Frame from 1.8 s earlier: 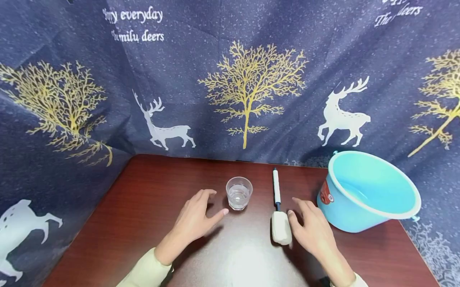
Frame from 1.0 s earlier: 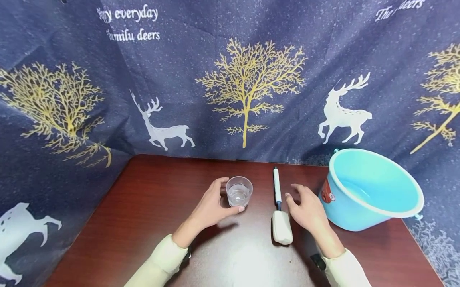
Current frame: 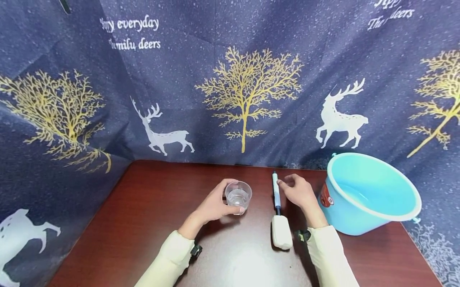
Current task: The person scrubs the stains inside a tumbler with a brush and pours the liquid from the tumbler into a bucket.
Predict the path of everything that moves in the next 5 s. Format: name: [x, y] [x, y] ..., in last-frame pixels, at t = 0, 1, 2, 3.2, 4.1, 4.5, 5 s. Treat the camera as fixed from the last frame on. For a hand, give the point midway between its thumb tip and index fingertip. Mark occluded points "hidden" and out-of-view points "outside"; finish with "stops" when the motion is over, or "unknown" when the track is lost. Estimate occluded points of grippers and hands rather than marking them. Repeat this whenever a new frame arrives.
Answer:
sponge brush with light blue handle: [278, 210] [278, 210] [271, 192] [251, 169] [244, 171] [244, 172] [241, 175]
right hand: [282, 181] [275, 197] [274, 173] [254, 156] [243, 164] [242, 165] [240, 167]

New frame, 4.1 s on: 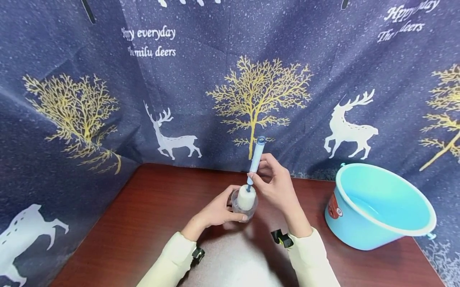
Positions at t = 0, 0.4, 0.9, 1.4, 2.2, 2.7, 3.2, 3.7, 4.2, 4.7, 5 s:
sponge brush with light blue handle: [252, 176] [251, 177] [249, 180] [247, 183] [246, 184] [246, 183] [246, 182] [248, 180] [249, 178] stops
right hand: [250, 170] [249, 170] [248, 173] [246, 178] [244, 183] [243, 183] [243, 182] [245, 180] [247, 178] stops

